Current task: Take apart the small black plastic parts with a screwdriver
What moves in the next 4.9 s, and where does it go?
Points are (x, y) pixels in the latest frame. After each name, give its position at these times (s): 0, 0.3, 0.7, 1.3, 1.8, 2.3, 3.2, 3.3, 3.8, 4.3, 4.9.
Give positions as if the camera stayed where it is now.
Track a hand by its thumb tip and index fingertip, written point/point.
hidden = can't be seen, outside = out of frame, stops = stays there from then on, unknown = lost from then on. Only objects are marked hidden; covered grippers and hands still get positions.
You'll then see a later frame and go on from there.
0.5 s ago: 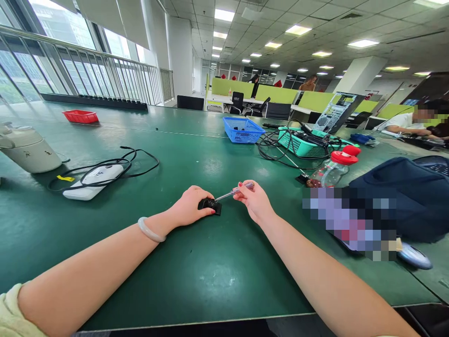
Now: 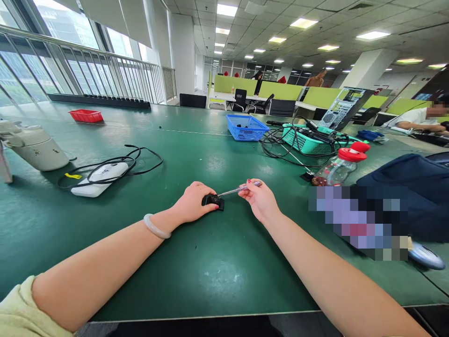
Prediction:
small screwdriver with clear handle: (240, 189) (238, 190) (238, 190) (238, 196) (234, 197) (241, 191) (225, 199) (222, 201) (235, 191) (234, 190) (251, 182)
black plastic housing: (213, 200) (214, 200) (214, 200) (215, 203) (213, 201) (214, 200) (211, 199) (210, 199) (215, 200) (213, 196) (198, 206)
left hand: (218, 207)/(216, 199) (218, 206)/(217, 198) (219, 204)/(218, 194) (219, 219)/(227, 195) (215, 209)/(220, 194) (212, 207)/(218, 192) (215, 208)/(218, 194) (216, 208)/(218, 195) (215, 209)/(218, 192) (214, 198)/(218, 188) (228, 216)/(226, 197)
right hand: (243, 178)/(250, 183) (241, 179)/(248, 184) (241, 180)/(248, 183) (241, 183)/(248, 185) (227, 198)/(233, 188) (238, 187)/(240, 180) (226, 200)/(224, 195) (223, 202)/(217, 198) (234, 193)/(235, 185) (235, 187)/(237, 183) (254, 178)/(258, 175)

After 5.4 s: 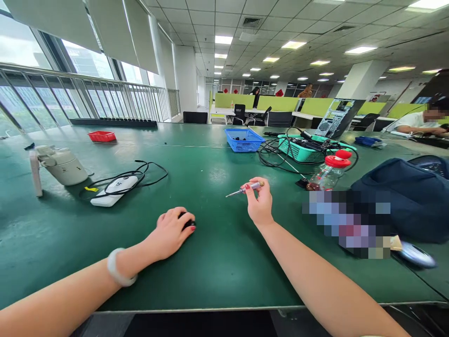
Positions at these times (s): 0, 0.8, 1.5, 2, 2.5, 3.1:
black plastic housing: (187, 222) (86, 190) (86, 203) (85, 213) hidden hidden
left hand: (191, 224)/(192, 222) (91, 188)/(94, 186) unknown

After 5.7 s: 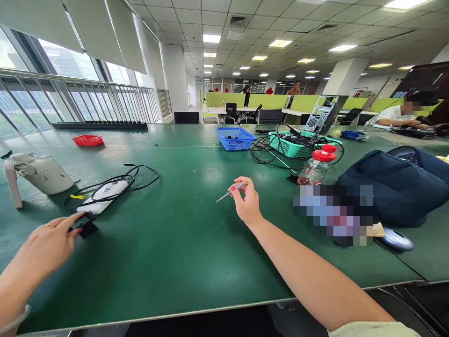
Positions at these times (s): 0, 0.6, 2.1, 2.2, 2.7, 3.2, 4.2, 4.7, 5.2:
small screwdriver with clear handle: (231, 193) (231, 191) (222, 188) (221, 187) (221, 187) (217, 189) (218, 185) (203, 189) (204, 186)
black plastic housing: (87, 228) (88, 228) (200, 207) stops
right hand: (231, 187)/(234, 183) (232, 186)/(234, 182) (223, 182)/(228, 176) (221, 179)/(225, 173) (223, 180)/(227, 172) (217, 184)/(219, 174) (218, 183)/(221, 167) (204, 191)/(196, 179) (205, 189)/(199, 173)

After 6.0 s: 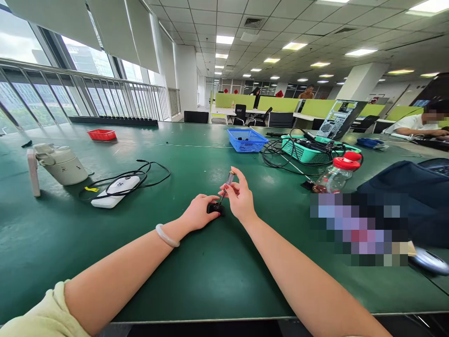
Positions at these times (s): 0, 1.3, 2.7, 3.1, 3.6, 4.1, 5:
small screwdriver with clear handle: (227, 187) (230, 190) (235, 187) (236, 193) (233, 189) (237, 193) (238, 190)
right hand: (225, 184)/(229, 168) (229, 185)/(235, 173) (237, 178)/(244, 172) (239, 179)/(247, 179) (233, 182)/(240, 174) (240, 179)/(249, 179) (240, 179)/(249, 176)

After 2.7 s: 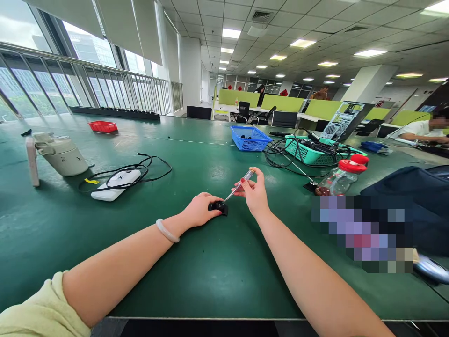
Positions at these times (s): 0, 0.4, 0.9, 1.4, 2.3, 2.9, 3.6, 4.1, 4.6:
right hand: (241, 176)/(247, 170) (242, 177)/(250, 178) (237, 179)/(244, 172) (243, 177)/(252, 177) (243, 177)/(252, 174) (245, 181)/(254, 182) (243, 184)/(251, 183) (242, 181)/(252, 182) (239, 179)/(249, 179)

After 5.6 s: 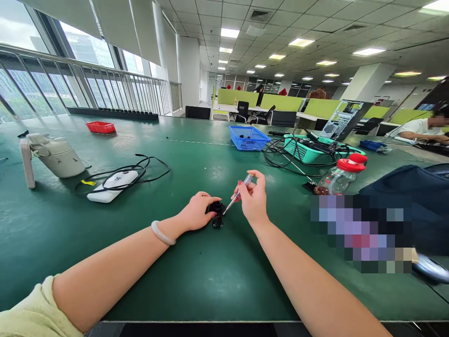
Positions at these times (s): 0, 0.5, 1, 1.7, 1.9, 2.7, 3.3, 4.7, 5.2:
small screwdriver with clear handle: (238, 194) (233, 190) (233, 192) (228, 192) (236, 190) (242, 194) (238, 198) stops
black plastic housing: (215, 207) (216, 207) (216, 207) (218, 206) (215, 201) (219, 213) (134, 222) (86, 200) hidden
left hand: (214, 214)/(222, 200) (215, 213)/(221, 199) (214, 212)/(222, 197) (213, 208)/(223, 201) (206, 200)/(219, 191) (223, 218)/(225, 211) (144, 225)/(146, 217) (85, 190)/(92, 186) (98, 195)/(104, 196)
right hand: (237, 182)/(245, 175) (223, 191)/(232, 181) (232, 188)/(233, 179) (225, 192)/(225, 182) (236, 188)/(241, 180) (244, 183)/(246, 176) (241, 186)/(243, 177) stops

